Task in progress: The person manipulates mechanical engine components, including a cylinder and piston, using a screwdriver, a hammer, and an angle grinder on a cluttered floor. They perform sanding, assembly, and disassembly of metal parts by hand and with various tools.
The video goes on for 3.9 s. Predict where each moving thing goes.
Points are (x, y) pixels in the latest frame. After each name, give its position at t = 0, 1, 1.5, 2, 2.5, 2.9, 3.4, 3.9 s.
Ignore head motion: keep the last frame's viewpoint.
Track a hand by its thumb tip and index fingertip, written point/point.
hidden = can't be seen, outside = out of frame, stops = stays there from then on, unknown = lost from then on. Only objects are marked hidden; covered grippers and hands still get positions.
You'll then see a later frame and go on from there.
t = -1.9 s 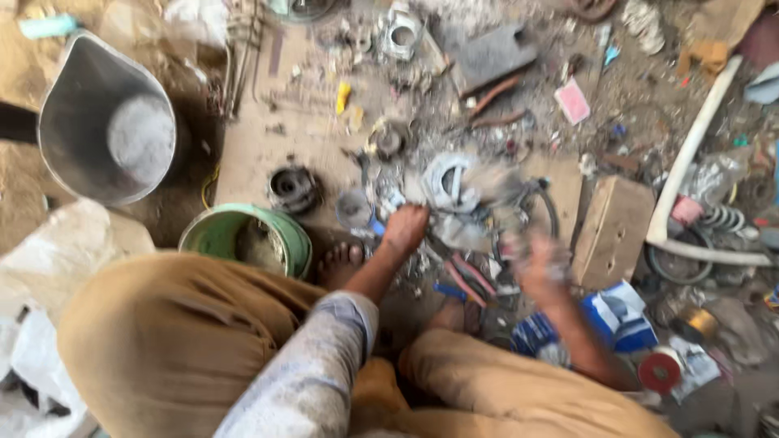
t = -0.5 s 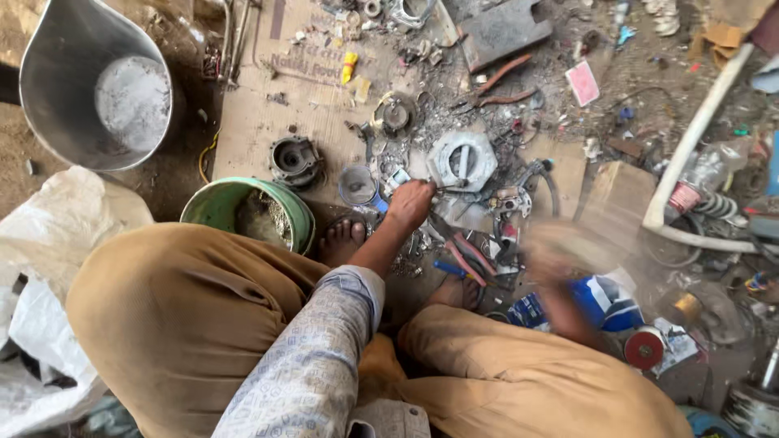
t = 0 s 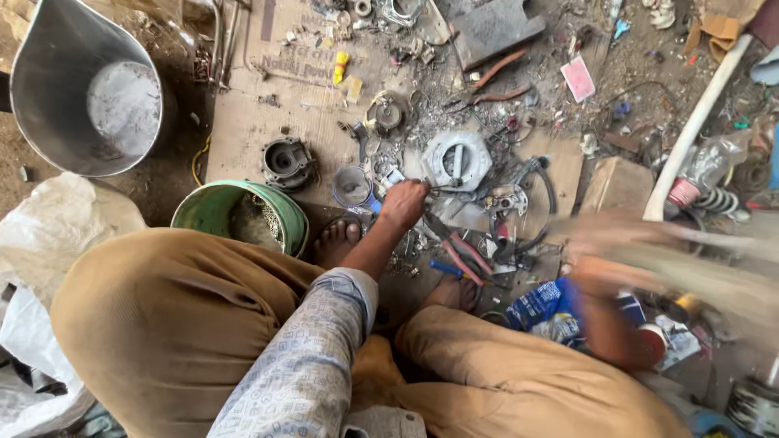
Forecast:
hammer: (682, 270) (645, 250) (587, 198) (521, 209) (478, 228) (553, 232) (609, 250) (578, 202)
right hand: (536, 220)/(555, 212) (550, 226)/(560, 222) (555, 233)/(580, 220) (520, 255)/(538, 246) (489, 242)/(498, 241) (517, 231)/(527, 228) (542, 232)/(550, 230) (555, 240)/(570, 233)

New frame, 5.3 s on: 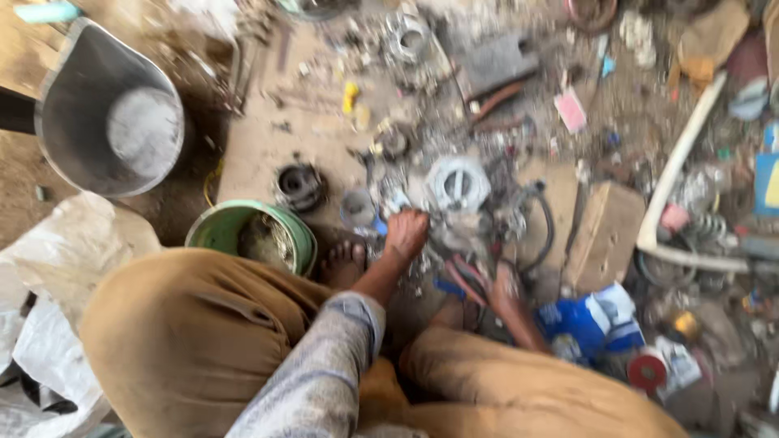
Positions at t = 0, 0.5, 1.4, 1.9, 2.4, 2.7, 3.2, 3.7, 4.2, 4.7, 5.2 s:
hammer: (475, 243) (499, 284) (522, 311) (522, 311) (522, 311) (522, 311) (522, 311) (522, 311) (522, 311) (522, 311) (500, 279)
thin metal shaft with fitting: hidden (478, 209) (565, 358) (559, 366) (558, 359) (552, 357) (549, 353) (548, 351) (548, 354) (566, 341) (457, 217)
left hand: (421, 227)/(422, 226) (449, 222)/(456, 217) (531, 371)/(541, 358) (532, 379)/(532, 373) (531, 364)/(518, 388) (530, 371)/(514, 394) (525, 369)/(512, 387) (526, 369)/(511, 383) (522, 366)/(510, 386) (526, 354)/(520, 372) (444, 219)/(444, 218)
right hand: (482, 265)/(501, 252) (506, 295)/(530, 287) (575, 368)/(569, 343) (555, 392)/(562, 355) (566, 373)/(556, 329) (566, 370)/(553, 317) (564, 373)/(543, 328) (563, 372)/(551, 317) (565, 373)/(553, 315) (581, 337)/(571, 294) (510, 302)/(522, 280)

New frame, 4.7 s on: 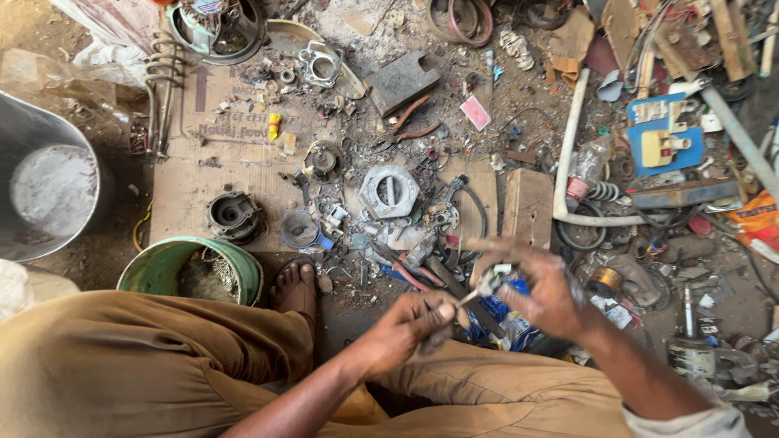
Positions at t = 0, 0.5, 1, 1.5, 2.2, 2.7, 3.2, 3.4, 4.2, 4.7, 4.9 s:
hammer: (443, 273) (436, 268) (436, 235) (421, 218) (463, 214) (459, 235) (422, 234) (404, 236) (408, 231) (410, 225) (417, 227)
thin metal shaft with fitting: (480, 290) (386, 218) (381, 222) (378, 221) stops
left hand: (451, 309)/(450, 328) (375, 223)/(375, 222) (367, 223)/(365, 229) (365, 230)/(365, 231) (360, 236)/(360, 234) (360, 233)/(361, 230) (364, 230)/(362, 233) (364, 231)/(362, 234) (361, 239)/(363, 233) stops
right hand: (490, 283)/(474, 247) (447, 287)/(455, 265) (456, 269)/(459, 263) (442, 250)/(450, 237) (456, 246)/(450, 249) (461, 269)/(466, 273) (432, 268)/(441, 256) (421, 266)/(433, 256) (423, 262)/(436, 256) stops

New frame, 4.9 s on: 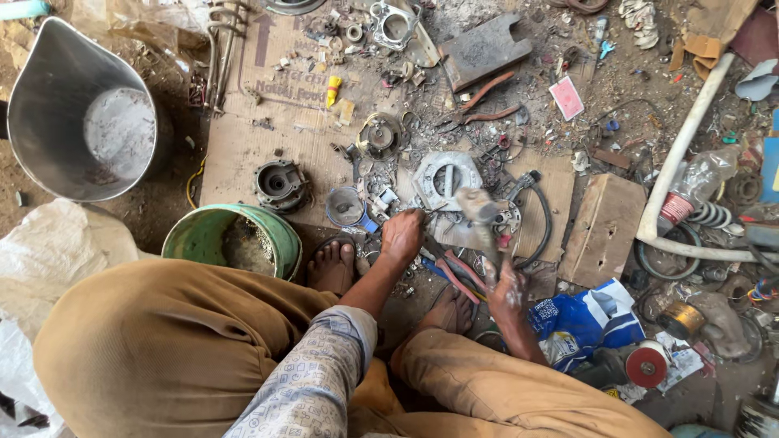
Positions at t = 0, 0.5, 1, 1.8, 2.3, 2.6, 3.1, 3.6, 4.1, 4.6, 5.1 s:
hammer: (483, 225) (470, 225) (479, 219) (505, 270) (506, 287) stops
thin metal shaft with fitting: (436, 211) (435, 213) (436, 210) (502, 218) (623, 283) (630, 351) (607, 360) (565, 341) (556, 193) (480, 195) (482, 203)
left hand: (418, 224)/(420, 221) (420, 224)/(421, 221) (420, 223)/(421, 222) (474, 221)/(484, 212) (581, 295)/(587, 282) (617, 376)/(629, 363) (603, 398)/(607, 387) (553, 379)/(558, 369) (336, 360)/(329, 338) (242, 365)/(227, 314) (188, 325)/(183, 288)
right hand: (485, 261)/(498, 254) (480, 259)/(495, 255) (483, 258)/(500, 254) (510, 300)/(530, 298) (646, 312)/(661, 281) (653, 346)/(642, 327) (610, 354)/(602, 332) (559, 337)/(549, 316) (536, 197)/(540, 186) (478, 201)/(481, 197) (479, 205)/(483, 201)

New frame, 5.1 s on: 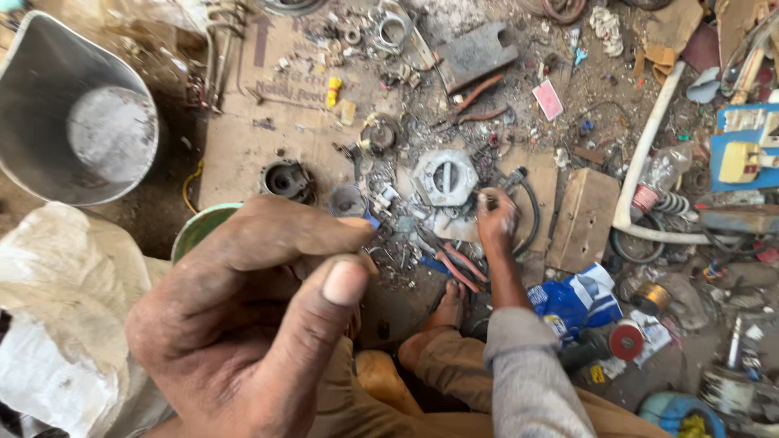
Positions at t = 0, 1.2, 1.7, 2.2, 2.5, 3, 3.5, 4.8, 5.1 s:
thin metal shaft with fitting: (484, 197) (397, 131) (410, 133) (494, 148) (504, 160) (523, 178) (560, 216) (578, 236) (578, 239)
left hand: (348, 263)/(338, 234) (264, 269)/(269, 224) (283, 261)/(284, 229) (322, 244)/(314, 215) (351, 235)/(346, 209) (342, 236)/(334, 207) (343, 237)/(337, 213) (342, 235)/(332, 212) (336, 238)/(329, 211)
right hand: (481, 199)/(486, 195) (408, 137)/(407, 130) (408, 137)/(410, 130) (476, 170)/(498, 127) (509, 166)/(521, 137) (542, 179)/(556, 161) (584, 225)/(615, 207) (593, 243)/(626, 216) (586, 245)/(620, 220)

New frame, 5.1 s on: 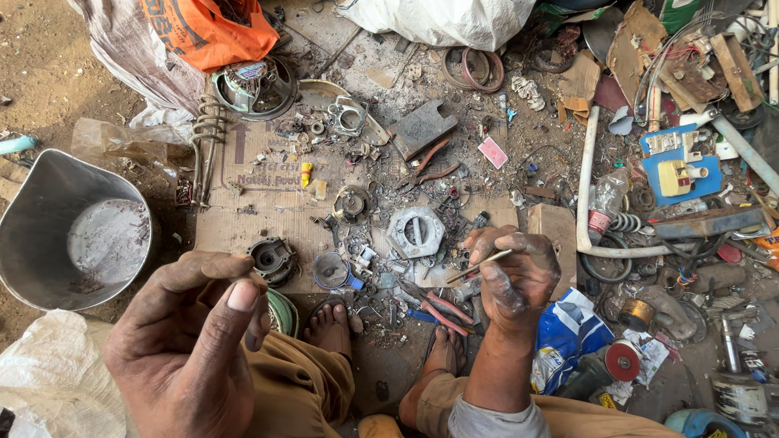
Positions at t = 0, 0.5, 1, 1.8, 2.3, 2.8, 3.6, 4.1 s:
thin metal shaft with fitting: (478, 265) (474, 273) (403, 210) (440, 288) (484, 379) (479, 379) stops
left hand: (242, 290)/(237, 269) (237, 297)/(227, 272) (232, 293)/(223, 277) (363, 334)/(350, 305) (474, 392)/(476, 368) (470, 392)/(474, 371) (463, 388)/(470, 368) (461, 386)/(471, 367)
right hand: (486, 269)/(506, 243) (488, 271)/(494, 258) (394, 214)/(395, 208) (426, 299)/(419, 288) (483, 394)/(480, 374) stops

